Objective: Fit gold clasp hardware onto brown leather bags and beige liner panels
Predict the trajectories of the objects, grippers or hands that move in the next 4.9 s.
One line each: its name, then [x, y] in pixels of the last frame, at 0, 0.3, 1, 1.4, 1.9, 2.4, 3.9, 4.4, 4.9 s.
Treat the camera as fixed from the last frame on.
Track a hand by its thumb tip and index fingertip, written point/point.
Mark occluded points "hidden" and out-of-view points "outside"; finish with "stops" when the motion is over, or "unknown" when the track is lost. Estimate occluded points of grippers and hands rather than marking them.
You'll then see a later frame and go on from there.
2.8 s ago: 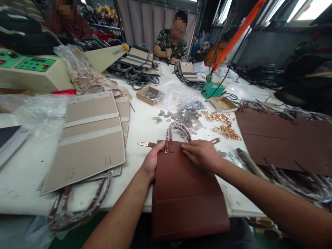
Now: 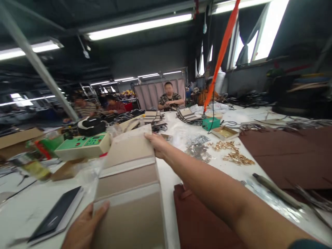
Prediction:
brown leather bag panel with beige lining: [130, 190] [122, 186] stops
brown leather bag panel with beige lining: [200, 223] [200, 223] [200, 223] [218, 234] [218, 240] [219, 243] [215, 243] stops
small gold clasp: hidden hidden hidden [204, 191] [198, 201] [198, 208] [189, 229] [188, 206] [186, 207]
right hand: [146, 133]/[140, 136] [161, 148]/[159, 151] [225, 156]/[224, 159] [206, 185]/[205, 192] [199, 201]/[198, 200] [199, 210]/[202, 206] [191, 228]/[191, 232] [187, 211]/[189, 206] [186, 210]/[185, 205]

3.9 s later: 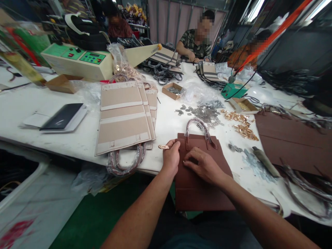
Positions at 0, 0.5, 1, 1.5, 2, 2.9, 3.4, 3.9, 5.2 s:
brown leather bag panel with beige lining: [201, 174] [201, 174] [201, 174] [201, 173] [201, 174] [194, 162] [200, 168] [196, 170] [195, 171]
small gold clasp: [184, 162] [188, 148] [185, 148] [183, 149] [184, 147] [186, 144] hidden hidden hidden
small gold clasp: hidden hidden hidden hidden hidden hidden hidden [228, 145] [226, 155]
left hand: [180, 142]/[180, 143] [179, 142]/[181, 143] [180, 142]/[182, 143] [180, 141]/[183, 143] [183, 141]/[186, 142] [189, 136]/[178, 132] [215, 141]/[222, 135] [220, 144]/[220, 146] [216, 155]/[210, 152]
right hand: [187, 162]/[186, 164] [187, 150]/[189, 148] [185, 150]/[185, 147] [185, 150]/[182, 149] [185, 145]/[186, 142] [236, 123]/[234, 121] [235, 124]/[232, 124] [233, 144]/[228, 146] [227, 157]/[222, 153]

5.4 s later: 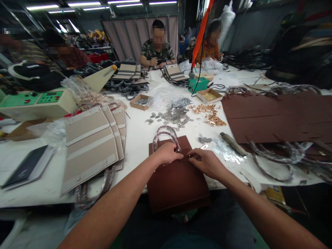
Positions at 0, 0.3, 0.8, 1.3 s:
right hand: [191, 159]/[187, 156] [191, 159]/[188, 156] [192, 160]/[190, 159] [188, 155]/[190, 146]

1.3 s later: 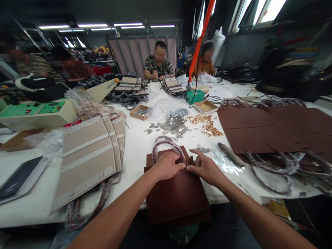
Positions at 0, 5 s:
brown leather bag panel with beige lining: [175, 187] [155, 182]
left hand: [184, 166]/[181, 168] [165, 191]/[167, 179]

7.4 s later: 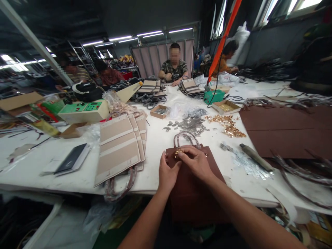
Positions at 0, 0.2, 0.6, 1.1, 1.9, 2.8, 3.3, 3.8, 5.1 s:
small gold clasp: [201, 154] [200, 153] [197, 151] [200, 156] [197, 158] [196, 160] [196, 162] [195, 161] hidden
left hand: [181, 161]/[168, 150] [180, 156]/[179, 154] [181, 156]/[181, 154] [181, 160]/[184, 158] [181, 159]/[183, 157] [182, 159]/[185, 158] [181, 159]/[186, 158] [182, 159]/[185, 158] [182, 160]/[184, 160]
right hand: [179, 153]/[177, 155] [185, 161]/[182, 161] [199, 153]/[197, 152] [199, 156]/[195, 155] [194, 157]/[190, 156] [196, 159]/[189, 158] [195, 161]/[190, 159] [195, 161]/[191, 160] [195, 163]/[192, 161]

